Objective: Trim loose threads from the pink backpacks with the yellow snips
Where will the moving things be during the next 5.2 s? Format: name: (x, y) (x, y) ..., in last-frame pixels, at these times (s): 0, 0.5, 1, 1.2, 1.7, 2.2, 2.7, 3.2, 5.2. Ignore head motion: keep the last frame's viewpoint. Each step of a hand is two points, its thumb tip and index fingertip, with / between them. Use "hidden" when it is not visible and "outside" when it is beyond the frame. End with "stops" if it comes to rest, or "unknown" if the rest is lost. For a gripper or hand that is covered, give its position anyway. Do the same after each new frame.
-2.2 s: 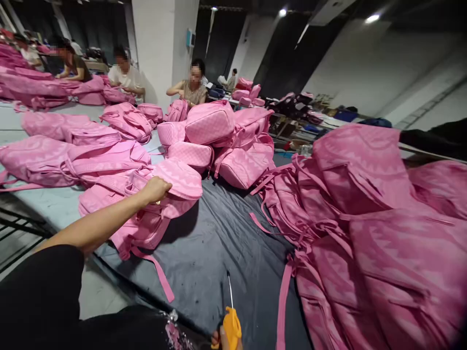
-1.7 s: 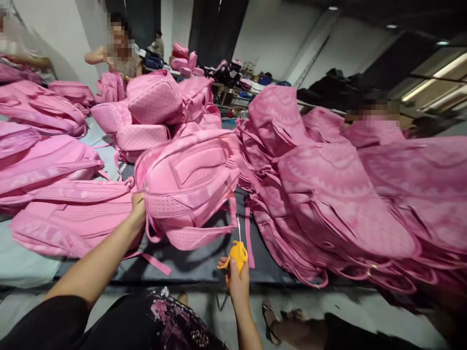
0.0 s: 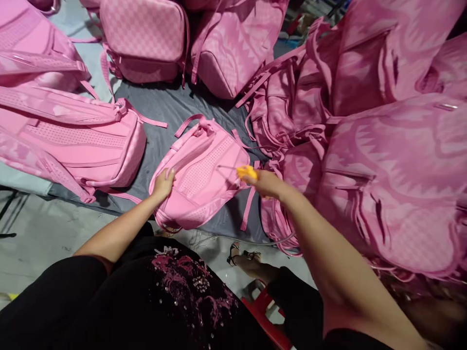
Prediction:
yellow tool with metal tip: (246, 173) (264, 182) (270, 213) (246, 238) (210, 231) (211, 228) (217, 234) (194, 248) (188, 205)
pink patterned backpack: (198, 175) (202, 175) (207, 175) (210, 175) (212, 167) (216, 163) (217, 164) (213, 169) (205, 162)
left hand: (175, 171)/(176, 172) (208, 226)/(214, 201) unknown
right hand: (245, 176)/(249, 179) (259, 184)/(267, 185) (264, 222)/(266, 220) (240, 240)/(245, 240) (206, 236)/(210, 239) (208, 232)/(212, 237) (212, 240)/(215, 244) (189, 252)/(192, 255) (185, 216)/(188, 218)

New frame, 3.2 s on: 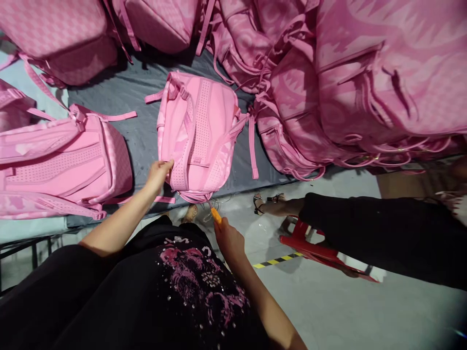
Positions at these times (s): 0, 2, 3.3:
yellow tool with metal tip: (216, 216) (192, 181) (208, 176)
pink patterned backpack: (198, 134) (185, 130) (189, 124)
left hand: (179, 161)/(180, 159) (188, 116)/(191, 118) (205, 110)/(201, 117)
right hand: (213, 221)/(217, 223) (193, 192)/(198, 193) (210, 172)/(202, 187)

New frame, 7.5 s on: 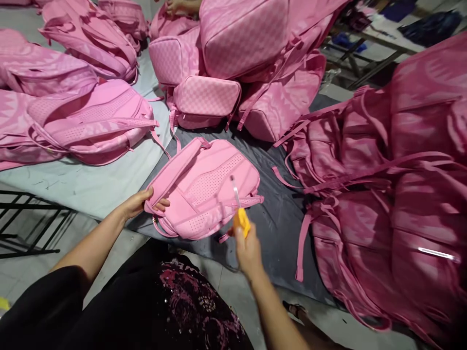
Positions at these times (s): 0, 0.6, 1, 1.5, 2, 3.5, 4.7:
yellow tool with metal tip: (243, 221) (190, 180) (217, 200) (246, 236) (196, 267) (181, 262) (161, 251)
pink patterned backpack: (204, 190) (187, 185) (185, 183) (194, 185) (193, 185) (200, 175) (197, 177)
left hand: (158, 187)/(167, 201) (156, 175)/(161, 184) (182, 218)/(189, 196) (180, 201)/(183, 204) (164, 186)/(164, 177) (169, 168)/(183, 180) (160, 227)/(165, 226)
right hand: (233, 226)/(233, 222) (182, 183)/(188, 194) (221, 189)/(226, 198) (244, 232)/(244, 240) (194, 271)/(198, 271) (173, 263)/(176, 266) (153, 252)/(161, 249)

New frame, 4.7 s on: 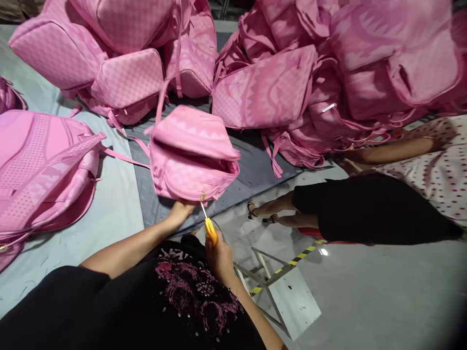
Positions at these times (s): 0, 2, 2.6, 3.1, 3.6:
yellow tool with metal tip: (210, 230) (210, 221) (215, 208) (209, 205) (199, 214)
pink patterned backpack: (193, 156) (178, 177) (185, 169) (183, 165) (183, 162)
left hand: (199, 214)/(200, 211) (177, 167)/(179, 168) (178, 155)/(174, 162) (182, 158)/(182, 162) (185, 156)/(180, 161)
right hand: (207, 235)/(208, 230) (213, 210)/(214, 224) (217, 202)/(210, 214) (210, 196)/(203, 203) (196, 209)/(201, 218)

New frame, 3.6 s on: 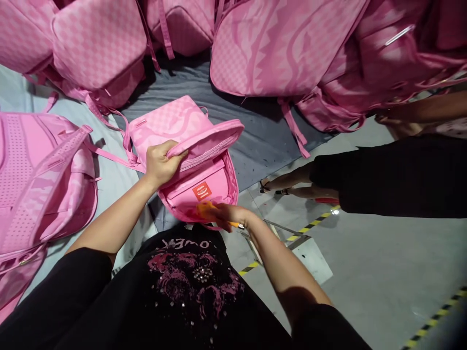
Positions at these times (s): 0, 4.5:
yellow tool with metal tip: (209, 211) outside
pink patterned backpack: (182, 158) (149, 142)
left hand: (183, 151)/(179, 157) outside
right hand: (205, 207)/(212, 214) outside

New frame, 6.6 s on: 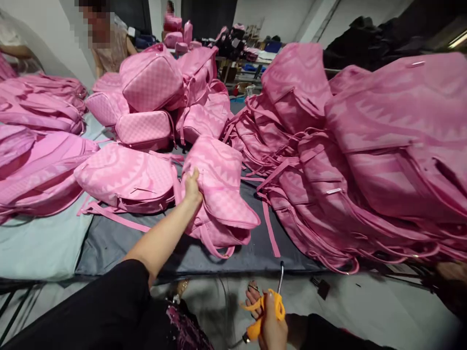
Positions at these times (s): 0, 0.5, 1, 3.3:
yellow tool with metal tip: (271, 306) (241, 270) (208, 269) (148, 207)
pink patterned backpack: (128, 178) (128, 178) (128, 178) (148, 216)
pink patterned backpack: (217, 193) (225, 196) hidden (178, 188)
left hand: (190, 160)/(193, 159) (210, 207)/(207, 204) unknown
right hand: (267, 290)/(262, 289) (242, 256)/(242, 258) (204, 250)/(202, 255) (141, 206)/(153, 211)

